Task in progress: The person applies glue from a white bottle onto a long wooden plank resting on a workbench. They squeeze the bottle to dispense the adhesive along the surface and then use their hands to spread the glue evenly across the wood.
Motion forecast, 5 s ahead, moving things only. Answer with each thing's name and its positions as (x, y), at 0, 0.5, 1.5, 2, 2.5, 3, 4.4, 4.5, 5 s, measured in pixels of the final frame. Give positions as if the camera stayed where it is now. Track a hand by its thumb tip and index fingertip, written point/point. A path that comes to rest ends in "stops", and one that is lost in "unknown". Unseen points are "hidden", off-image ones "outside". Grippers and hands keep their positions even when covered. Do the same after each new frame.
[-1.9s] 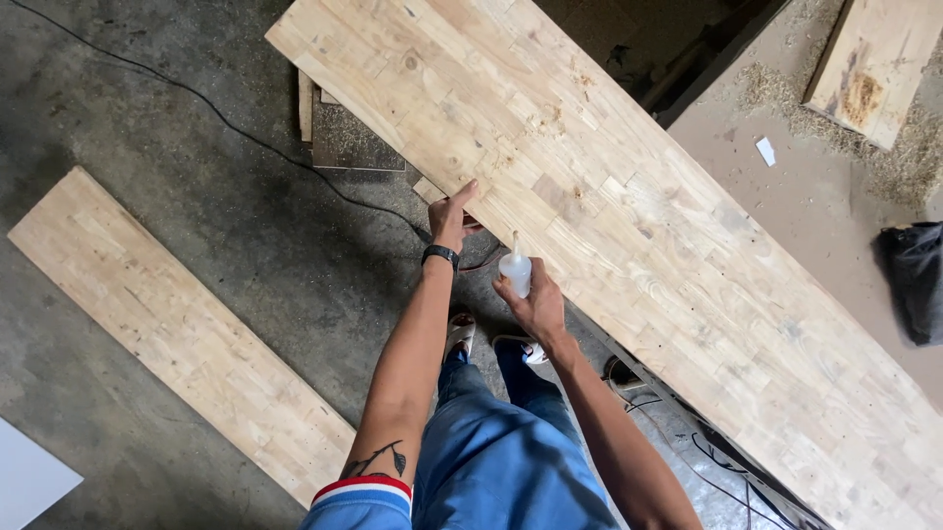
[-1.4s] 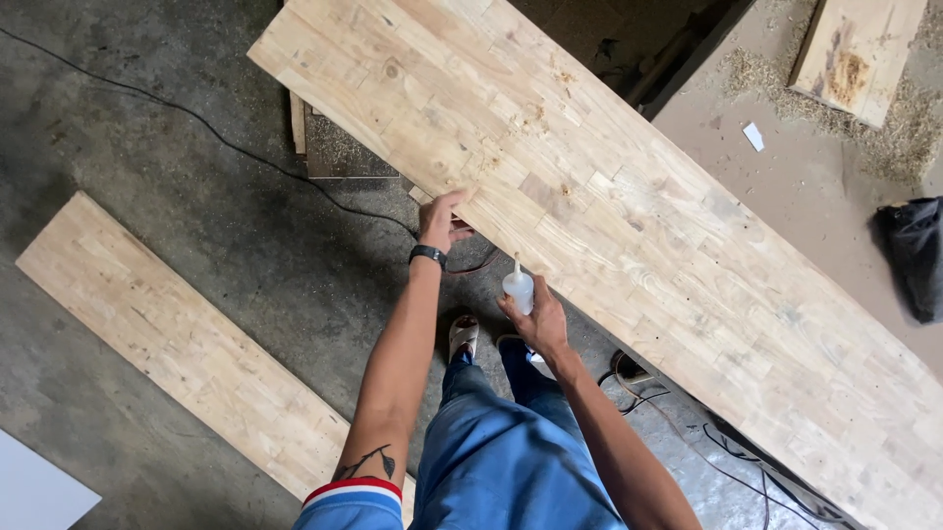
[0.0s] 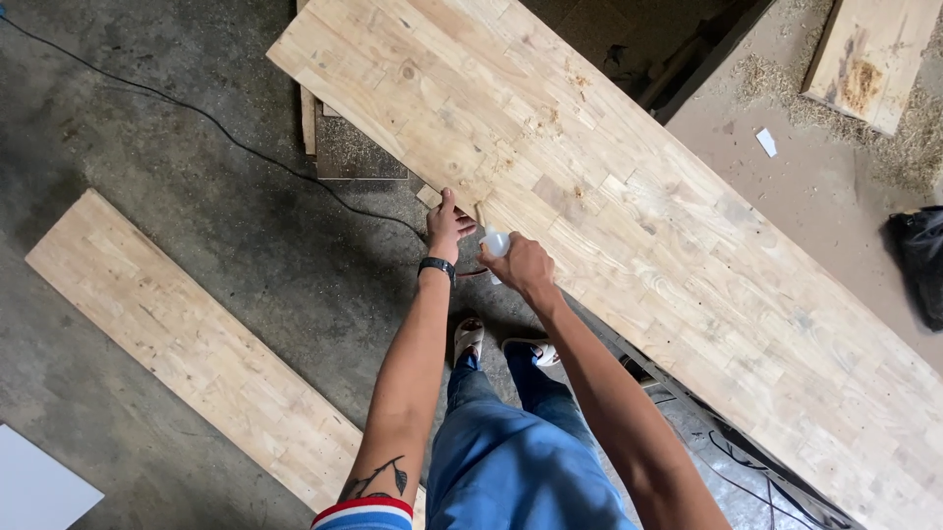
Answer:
white plastic glue bottle: (497, 244) (497, 243) (497, 240) (497, 240) (612, 277) (783, 373) (839, 430) stops
left hand: (446, 185)/(463, 202) (448, 188)/(459, 194) (449, 189)/(456, 191) (450, 187)/(457, 192) (465, 183)/(461, 166) (577, 204)/(576, 192) (754, 228)/(756, 224) (758, 223)/(761, 222) (766, 228)/(763, 221)
right hand: (473, 252)/(504, 252) (471, 249)/(504, 251) (480, 253)/(508, 248) (482, 253)/(509, 247) (585, 282)/(620, 267) (761, 349)/(804, 369) (826, 414)/(857, 447) stops

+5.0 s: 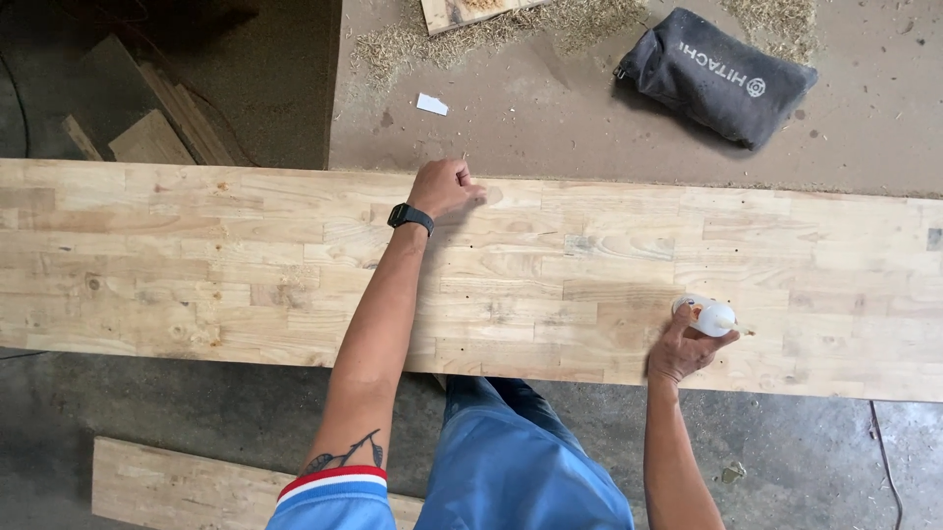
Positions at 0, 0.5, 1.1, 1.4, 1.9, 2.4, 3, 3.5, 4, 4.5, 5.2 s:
white plastic glue bottle: (710, 317) (712, 314) (712, 313) (711, 314) (725, 318) (712, 307) (703, 317) (690, 331) (697, 312) (690, 302) (687, 297)
left hand: (477, 192)/(466, 190) (473, 183)/(468, 188) (469, 192)/(464, 193) (472, 186)/(464, 192) (366, 248)/(373, 250) (191, 314)/(186, 296) (438, 57)/(446, 51) outside (438, 184)/(429, 190) (481, 192)/(478, 192) (484, 192)/(479, 186)
right hand: (683, 307)/(736, 322) (688, 307)/(742, 323) (683, 303)/(740, 318) (681, 303)/(738, 317) (709, 304)/(748, 328) (694, 276)/(741, 319) (677, 297)/(723, 339) (670, 309)/(708, 344) (667, 290)/(712, 330) (656, 288)/(706, 318) (655, 283)/(705, 307)

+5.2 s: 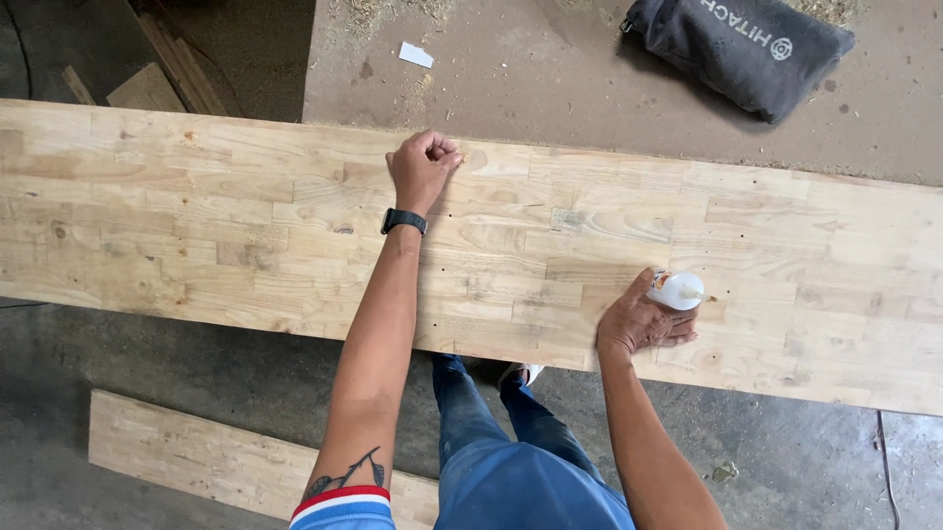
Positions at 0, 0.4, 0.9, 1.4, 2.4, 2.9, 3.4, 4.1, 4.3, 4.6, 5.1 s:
white plastic glue bottle: (676, 290) (678, 290) (677, 289) (676, 289) (677, 289) (677, 288) (678, 285) (523, 218) (516, 205) stops
left hand: (460, 161)/(453, 154) (460, 153)/(452, 151) (452, 143)/(446, 148) (461, 164)/(446, 150) (458, 149)/(442, 149) (461, 156)/(442, 149) (420, 170)/(418, 152) (377, 254)/(335, 231) stops
right hand: (643, 272)/(696, 302) (643, 273)/(696, 302) (644, 270)/(696, 302) (643, 270)/(696, 301) (644, 270)/(695, 300) (643, 269)/(694, 302) (642, 270)/(694, 300) (503, 234)/(528, 206) (498, 222)/(516, 195) (493, 217)/(510, 195) (492, 215)/(509, 195)

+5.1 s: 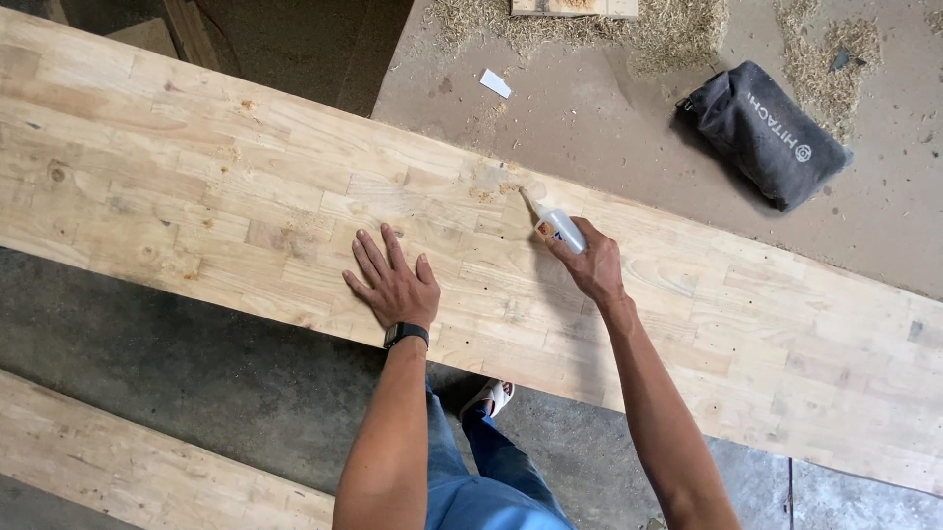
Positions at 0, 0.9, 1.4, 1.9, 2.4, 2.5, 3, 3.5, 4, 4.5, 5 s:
white plastic glue bottle: (560, 230) (559, 228) (560, 229) (567, 231) (619, 159) (610, 140) (588, 112) stops
left hand: (423, 258)/(384, 227) (423, 258)/(384, 227) (424, 258)/(385, 226) (424, 257)/(385, 226) (422, 258)/(385, 226) (423, 260)/(385, 227) (423, 258)/(384, 226) (427, 258)/(402, 223) (512, 222)/(514, 183) (508, 197)/(514, 169) outside
right hand: (546, 242)/(560, 226) (549, 241)/(564, 222) (551, 242)/(566, 222) (553, 242)/(570, 218) (585, 167)/(627, 151) (572, 147)/(616, 127) (560, 122)/(606, 98) (670, 252)/(704, 250) (676, 248)/(704, 249) stops

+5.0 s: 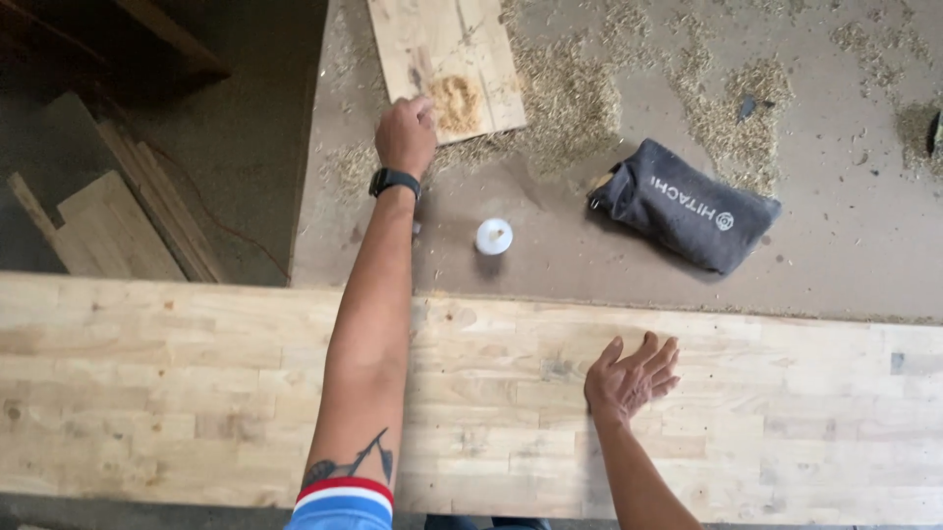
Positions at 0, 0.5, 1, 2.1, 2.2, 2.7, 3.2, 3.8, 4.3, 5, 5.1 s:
left hand: (421, 119)/(427, 114) (423, 98)/(432, 105) (333, 340)/(333, 343) (439, 366)/(428, 368) (439, 365)/(427, 371) (435, 369)/(430, 380) (434, 364)/(426, 372) (432, 365)/(427, 371) (444, 361)/(429, 369) (437, 359)/(423, 365) (430, 351)/(420, 362)

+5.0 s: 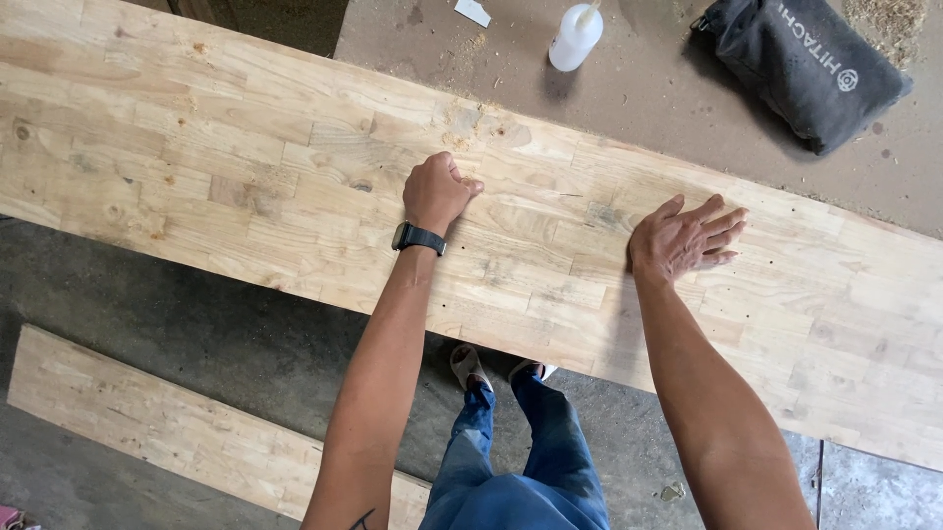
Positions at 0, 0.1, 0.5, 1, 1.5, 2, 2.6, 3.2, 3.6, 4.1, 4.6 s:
white plastic glue bottle: (575, 38) (575, 38) (575, 38) (575, 38) (586, 46) (547, 249) (530, 246) (529, 244) (530, 242) (528, 241) (553, 239)
left hand: (475, 180)/(459, 184) (470, 170)/(456, 182) (431, 166)/(431, 165) (400, 210)/(371, 169) stops
right hand: (678, 200)/(712, 199) (679, 200)/(712, 199) (680, 200)/(713, 199) (600, 169)/(655, 136) (550, 53)/(590, 37) (528, 256)/(561, 231) (509, 255)/(541, 226) (509, 252)/(540, 225) (510, 251)/(541, 223) (508, 252)/(539, 224) (535, 249)/(566, 226)

